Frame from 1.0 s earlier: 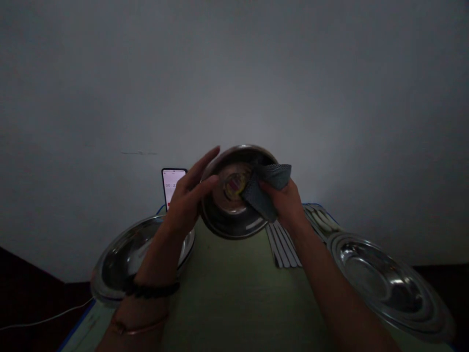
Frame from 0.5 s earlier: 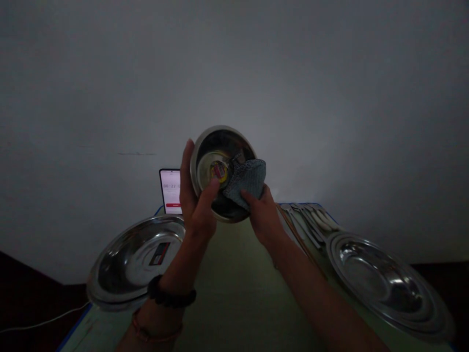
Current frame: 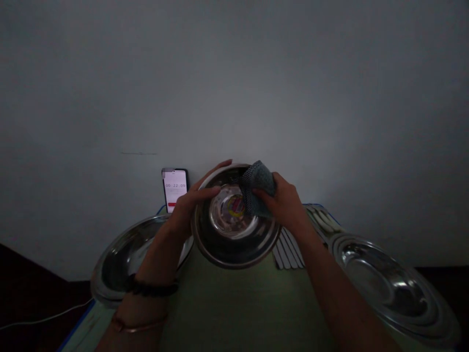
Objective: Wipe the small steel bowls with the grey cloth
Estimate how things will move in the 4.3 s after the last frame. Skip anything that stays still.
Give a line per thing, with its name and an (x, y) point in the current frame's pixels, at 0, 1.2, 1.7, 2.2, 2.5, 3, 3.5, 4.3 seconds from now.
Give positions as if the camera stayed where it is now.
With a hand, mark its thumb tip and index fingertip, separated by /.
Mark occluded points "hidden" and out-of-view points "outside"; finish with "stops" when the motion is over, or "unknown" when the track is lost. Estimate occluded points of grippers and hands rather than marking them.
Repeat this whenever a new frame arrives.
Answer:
small steel bowl: (237, 215) (236, 187) (221, 206) (245, 177) (229, 179) (240, 213) (230, 192) (229, 193)
grey cloth: (256, 186) (262, 187) (252, 192) (270, 182) (257, 184) (262, 186) (252, 196) (252, 197)
left hand: (223, 186)/(232, 160) (222, 191)/(216, 149) (205, 186)/(220, 159) (229, 193)/(216, 148) (206, 167)/(207, 161) (233, 194)/(241, 174) (216, 186)/(212, 151) (217, 188)/(214, 146)
right hand: (258, 187)/(265, 185) (262, 178)/(261, 181) (247, 192)/(253, 184) (267, 179)/(269, 174) (259, 181)/(266, 181) (257, 185)/(270, 181) (249, 193)/(264, 186) (249, 193)/(262, 185)

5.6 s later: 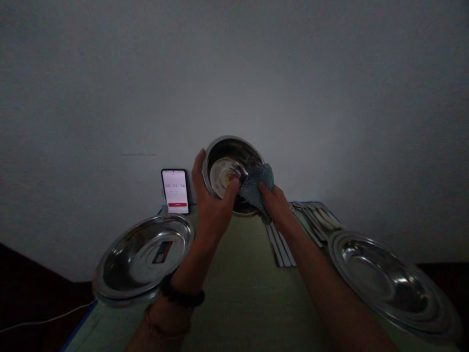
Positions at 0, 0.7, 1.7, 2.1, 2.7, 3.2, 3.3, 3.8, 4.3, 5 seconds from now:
small steel bowl: (234, 176) (241, 199) (239, 180) (238, 204) (240, 199) (241, 191) (242, 179) (242, 211) (235, 186) (224, 183)
grey cloth: (256, 186) (263, 183) (261, 185) (261, 183) (265, 186) (267, 184) (268, 184) (266, 188) (267, 181) (290, 184)
left hand: (239, 179)/(206, 148) (233, 195)/(218, 150) (240, 195)/(207, 140) (223, 197)/(225, 159) (224, 189)/(220, 156) (216, 184)/(216, 145) (230, 190)/(214, 144) (231, 196)/(240, 171) (205, 165)/(221, 159) (208, 168)/(213, 155)
right hand: (259, 181)/(255, 191) (264, 179)/(270, 182) (263, 179)/(270, 181) (262, 181)/(272, 181) (266, 185)/(275, 183) (268, 174)/(276, 177) (271, 173)/(273, 175) (260, 182)/(275, 180) (277, 172)/(275, 167) (303, 169)/(290, 172)

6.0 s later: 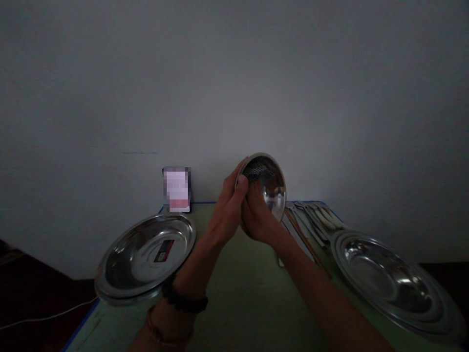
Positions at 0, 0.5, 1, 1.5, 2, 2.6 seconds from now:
small steel bowl: (260, 191) (244, 188) (238, 183) (246, 186) (230, 180) (223, 172)
grey cloth: (256, 177) (224, 198) (248, 190) (229, 195) (249, 193) (227, 196)
left hand: (241, 175)/(248, 157) (210, 159)/(233, 160) (211, 161)/(226, 150) (215, 164)/(235, 159) (199, 158)/(219, 153) (194, 165)/(197, 147)
right hand: (236, 195)/(235, 175) (222, 207)/(205, 198) (239, 206)/(244, 185) (222, 211)/(211, 186) (239, 211)/(235, 196) (220, 218)/(213, 198)

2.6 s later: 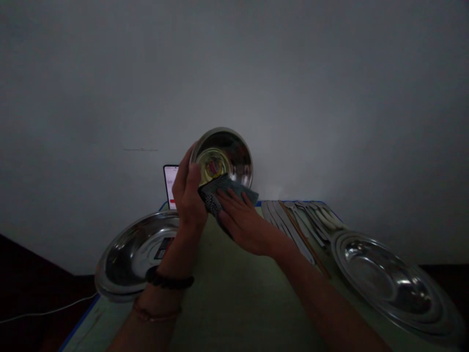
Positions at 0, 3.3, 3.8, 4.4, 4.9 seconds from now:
small steel bowl: (222, 169) (233, 165) (228, 178) (241, 175) (242, 180)
grey cloth: (226, 194) (236, 190) (238, 194) (232, 190) (235, 198)
left hand: (193, 162)/(196, 145) (197, 173)/(202, 176) (188, 159)/(193, 166) (211, 179)/(213, 177) (203, 165)/(212, 165)
right hand: (219, 215)/(213, 196) (245, 212)/(219, 197) (255, 207)/(223, 208) (234, 222)/(212, 194) (231, 226)/(217, 207)

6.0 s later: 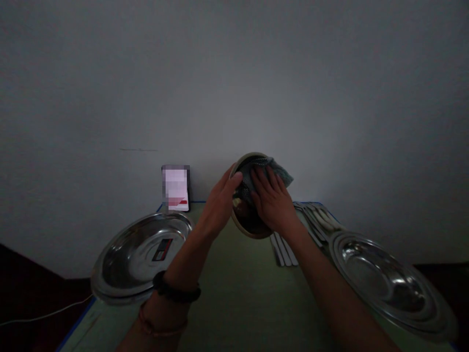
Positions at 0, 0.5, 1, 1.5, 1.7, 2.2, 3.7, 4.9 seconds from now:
small steel bowl: (254, 195) (228, 178) (235, 182) (233, 194) (242, 192) (249, 214) (249, 212) (246, 197)
grey cloth: (264, 177) (231, 199) (223, 195) (250, 190) (277, 182) (275, 193) (284, 187) (288, 179)
left hand: (239, 171)/(248, 161) (205, 163)/(213, 161) (203, 161)/(215, 164) (204, 160)/(206, 153) (207, 167)/(217, 177) (236, 182)/(223, 205) (231, 186)/(228, 199) (210, 165)/(216, 188)
right hand: (253, 193)/(250, 172) (228, 218)/(221, 204) (219, 216)/(214, 212) (255, 204)/(251, 207) (274, 192)/(268, 197) (271, 193)/(275, 207) (275, 187)/(275, 198) (281, 172)/(276, 179)

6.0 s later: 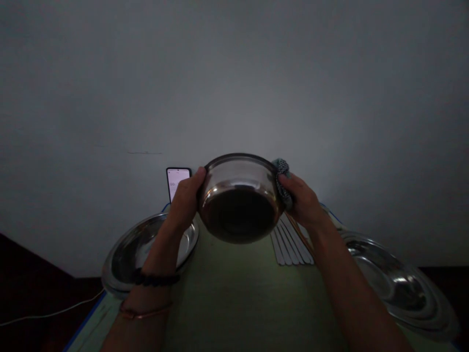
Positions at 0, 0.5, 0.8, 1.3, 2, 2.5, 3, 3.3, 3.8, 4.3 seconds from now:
small steel bowl: (240, 198) (247, 208) (238, 231) (241, 228) (241, 224) (245, 215) (247, 207) (244, 222) (251, 217) (250, 216)
grey cloth: (282, 182) (279, 186) (255, 201) (255, 202) (262, 196) (271, 190) (283, 181) (265, 195) (272, 191) (274, 192)
left hand: (210, 169)/(208, 197) (222, 182)/(216, 203) (242, 199)/(225, 215) (246, 201)/(231, 216) (233, 191)/(223, 210) (228, 189)/(223, 206) (222, 180)/(218, 199) (233, 194)/(224, 210) (236, 202)/(231, 209) (239, 204)/(234, 208)
right hand: (273, 178)/(267, 183) (273, 183)/(269, 190) (249, 201)/(252, 210) (248, 202)/(250, 211) (255, 195)/(260, 205) (261, 190)/(267, 200) (270, 180)/(272, 191) (257, 192)/(264, 203) (260, 190)/(268, 202) (264, 189)/(270, 200)

